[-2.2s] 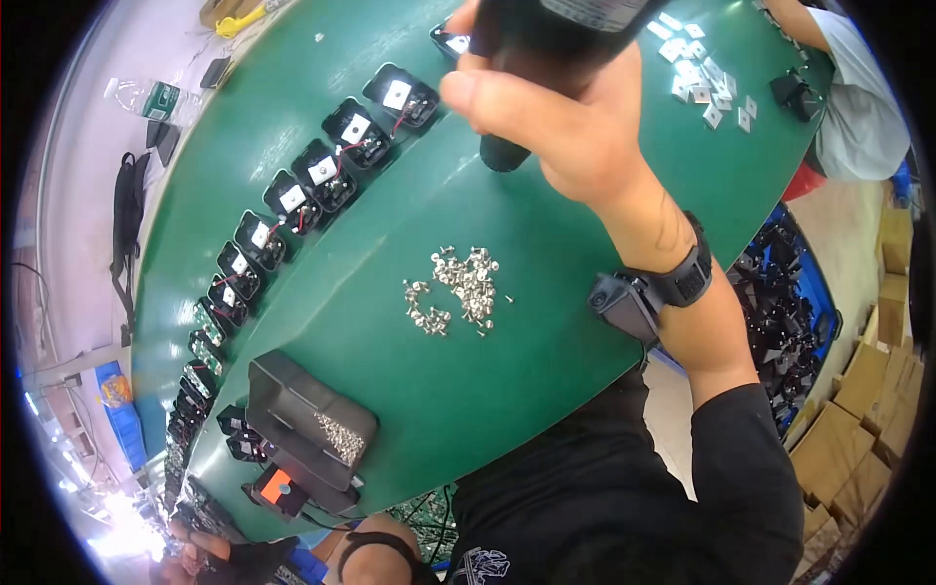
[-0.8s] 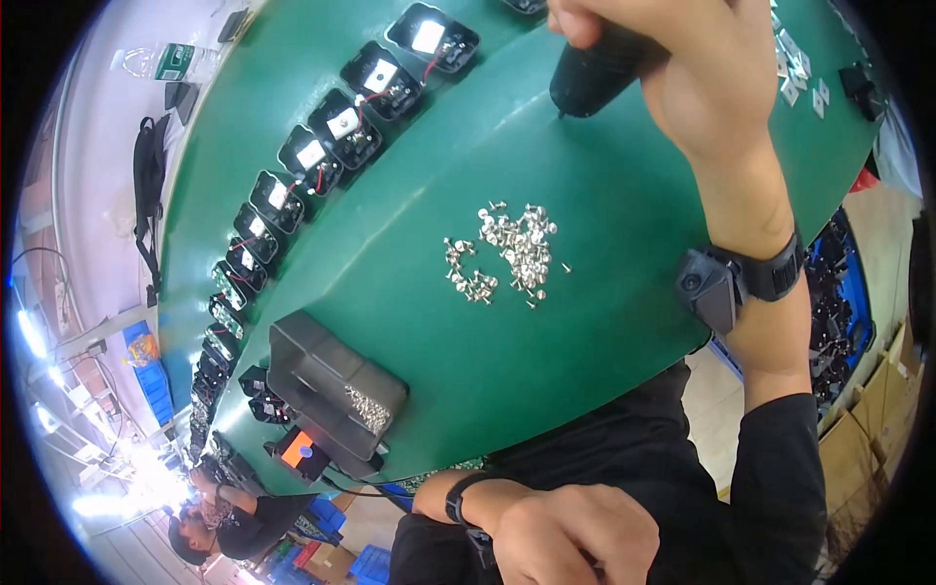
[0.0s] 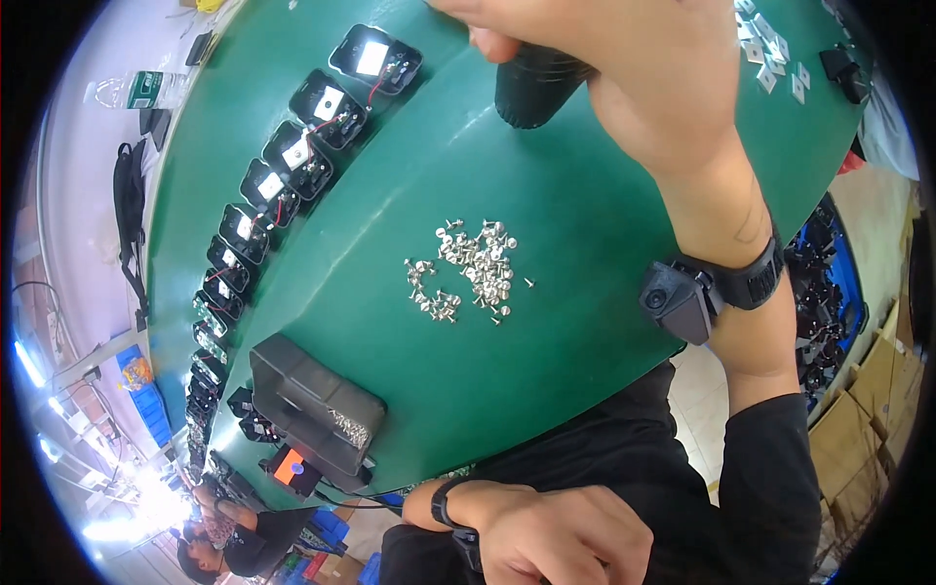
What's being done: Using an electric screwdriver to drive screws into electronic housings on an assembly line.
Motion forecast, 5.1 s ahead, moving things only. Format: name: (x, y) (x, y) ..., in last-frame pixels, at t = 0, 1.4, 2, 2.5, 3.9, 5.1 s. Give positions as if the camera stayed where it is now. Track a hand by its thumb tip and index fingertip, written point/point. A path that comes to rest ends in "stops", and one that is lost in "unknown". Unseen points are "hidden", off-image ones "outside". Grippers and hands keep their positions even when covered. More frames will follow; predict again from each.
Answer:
black electric screwdriver: (544, 73) (878, 373) hidden (679, 552) (223, 75) hidden
left hand: (589, 376)/(592, 376) (423, 268)/(440, 252) (376, 316)/(408, 306) (339, 401)/(421, 361) (362, 155)/(322, 115) (491, 229)/(491, 213)

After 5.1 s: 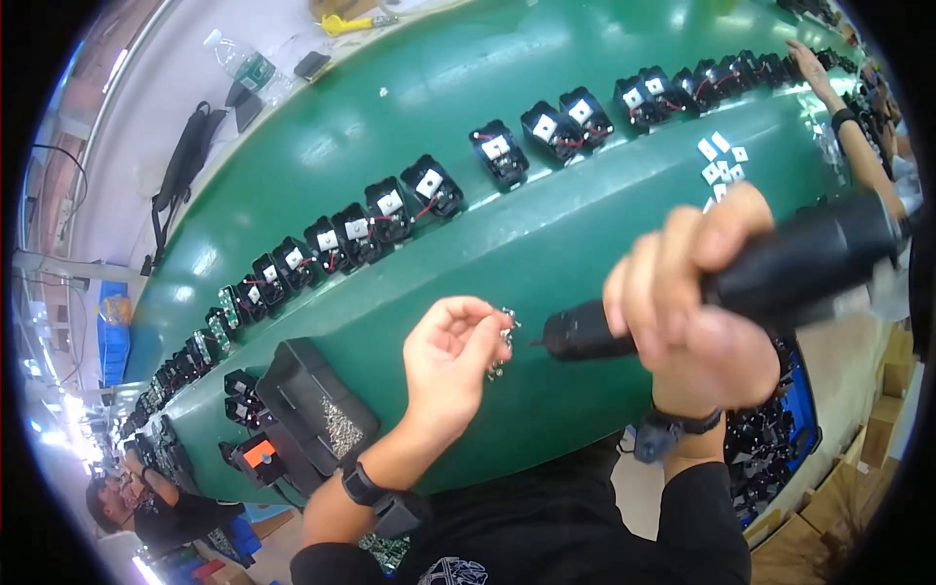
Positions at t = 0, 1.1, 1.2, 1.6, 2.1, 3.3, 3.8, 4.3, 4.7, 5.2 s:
black electric screwdriver: (739, 285) (495, 147) (462, 135) (449, 121) (457, 116) (452, 147) (416, 161) (552, 210) (538, 215) (573, 208)
left hand: (495, 324)/(498, 313) (461, 257)/(428, 201) (451, 223)/(415, 162) (454, 219)/(425, 162) (449, 221)/(430, 164) (442, 225)/(418, 168) (398, 243)/(375, 200) (491, 413)/(458, 328) (511, 365)/(480, 299) (509, 313)/(516, 267)
right hand: (687, 328)/(707, 233) (480, 166)/(518, 85) (434, 157)/(463, 89) (419, 139)/(437, 85) (417, 139)/(428, 86) (384, 199)/(380, 143) (349, 194)/(361, 158) (493, 243)/(512, 201) (489, 256)/(505, 186) (506, 245)/(529, 201)

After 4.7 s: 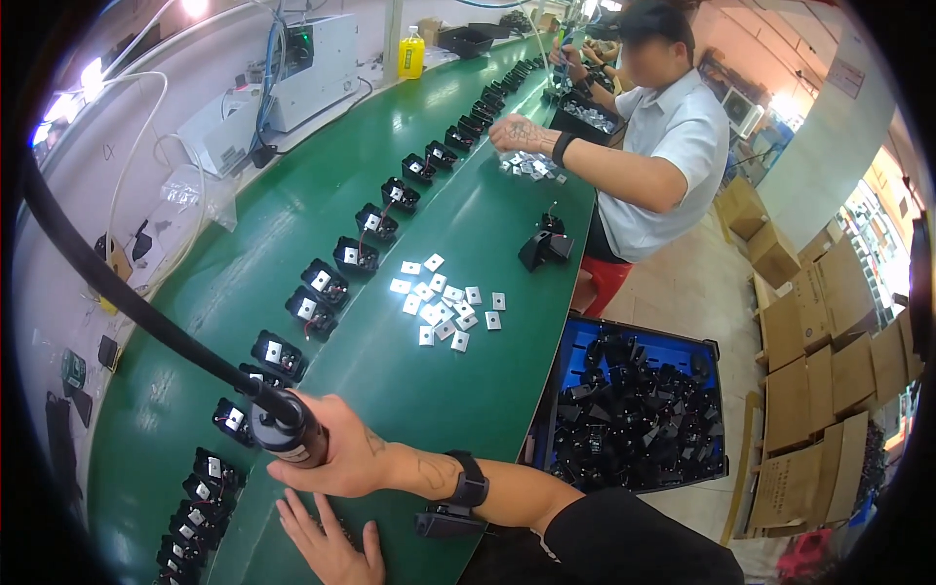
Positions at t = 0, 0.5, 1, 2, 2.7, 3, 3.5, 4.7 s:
black electric screwdriver: (290, 429) (298, 416) (353, 358) (384, 380) (308, 449) (297, 459) (278, 361) (206, 403)
left hand: (370, 523)/(313, 492) (344, 489)/(323, 456) (360, 423)/(344, 396) (318, 448)/(313, 440) (282, 444)/(296, 437) (277, 450)/(293, 444) (270, 471)/(250, 458) (262, 460)/(223, 412)
right hand: (279, 469)/(260, 422) (277, 461)/(272, 428) (311, 401)/(315, 366) (341, 394)/(345, 355) (305, 451)/(310, 397) (286, 480)/(300, 428) (230, 378)/(235, 329) (188, 408)/(182, 371)

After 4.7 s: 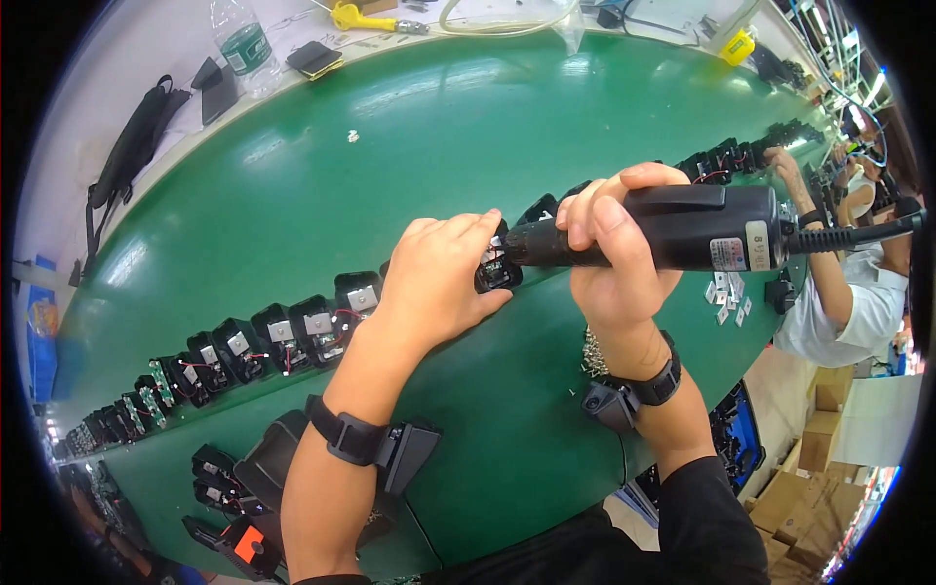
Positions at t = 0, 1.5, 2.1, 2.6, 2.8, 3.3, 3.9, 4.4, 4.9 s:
black electric screwdriver: (658, 230) (736, 286) (722, 302) (709, 310) (696, 293) (649, 187) (589, 148) (474, 153) (615, 183)
black plastic electronic housing: hidden hidden hidden hidden hidden (611, 349) (785, 233) (778, 248) (808, 255)
left hand: (496, 293)/(497, 216) (257, 404)/(201, 352) (199, 429)/(170, 401) (193, 416)/(168, 387) (169, 410)/(145, 380) (551, 353)/(534, 268) (776, 243)/(765, 214) (769, 255)/(773, 222) (712, 402)/(735, 368)
right hand: (599, 206)/(633, 166) (700, 294)/(717, 267) (700, 312)/(722, 285) (692, 327)/(723, 296) (681, 321)/(706, 286) (639, 237)/(665, 175) (602, 249)/(590, 213) (532, 244)/(521, 231) (630, 262)/(615, 236)

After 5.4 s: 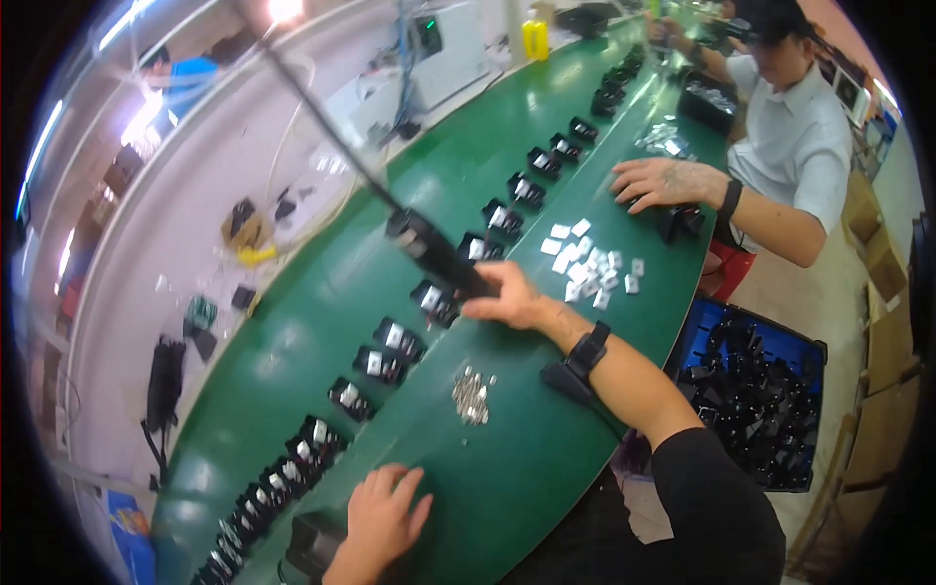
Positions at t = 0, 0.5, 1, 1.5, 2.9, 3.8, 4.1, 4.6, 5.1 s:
black electric screwdriver: (443, 260) (482, 221) (462, 255) (382, 337) (407, 434) (362, 340) (357, 333) (353, 325) (358, 335)
left hand: (429, 499)/(422, 474) (470, 448)/(464, 433) (438, 436)/(434, 430) (387, 409)/(396, 412) (354, 421)/(385, 441) (391, 396)/(359, 359) (388, 397)/(358, 359) (386, 398)/(356, 362) (383, 396)/(359, 368)
right hand: (464, 310)/(465, 294) (478, 286)/(484, 282) (476, 297)/(485, 253) (362, 392)/(343, 326) (413, 472)/(411, 353) (341, 349)/(337, 312) (337, 343)/(330, 309) (333, 348)/(327, 320) (333, 370)/(326, 356)

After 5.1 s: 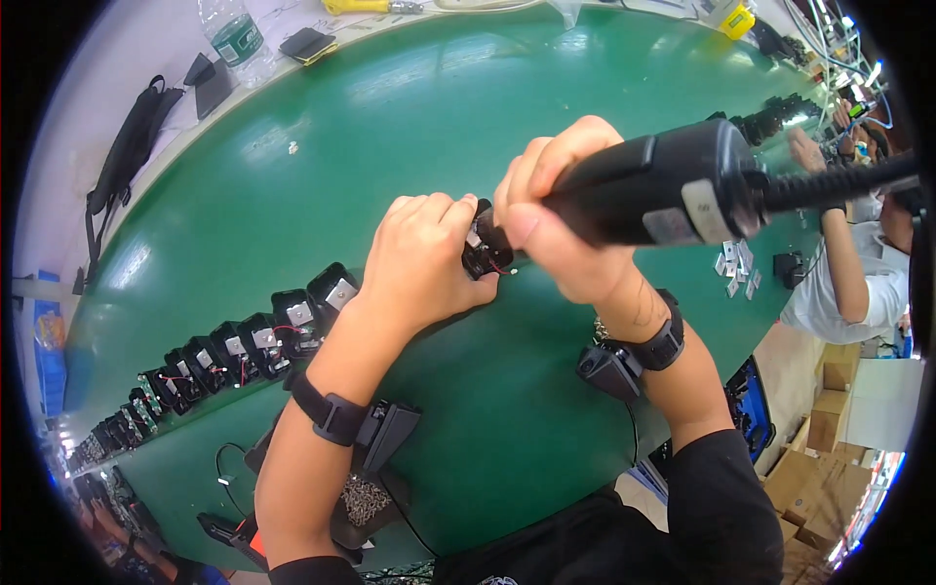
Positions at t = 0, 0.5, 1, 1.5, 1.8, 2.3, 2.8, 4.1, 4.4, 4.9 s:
black electric screwdriver: (629, 190) (750, 271) (742, 254) (784, 316) (792, 353) (747, 347) (701, 275) (679, 208) (679, 207) (654, 221)
left hand: (481, 264)/(473, 211) (477, 271)/(470, 201) (573, 359)/(574, 337) (587, 318)/(583, 311) (587, 326)/(592, 321) (543, 303)/(560, 316) (598, 350)/(610, 319) (523, 272)/(494, 233) (524, 273)/(487, 220) (525, 246)/(499, 185)
right hand: (507, 209)/(532, 183) (653, 256)/(693, 182) (697, 266)/(717, 225) (733, 309)/(766, 268) (808, 381)/(825, 315) (788, 375)/(805, 312) (695, 279)/(753, 235) (625, 188)/(664, 150) (608, 191)/(651, 151) (569, 207)/(594, 166)

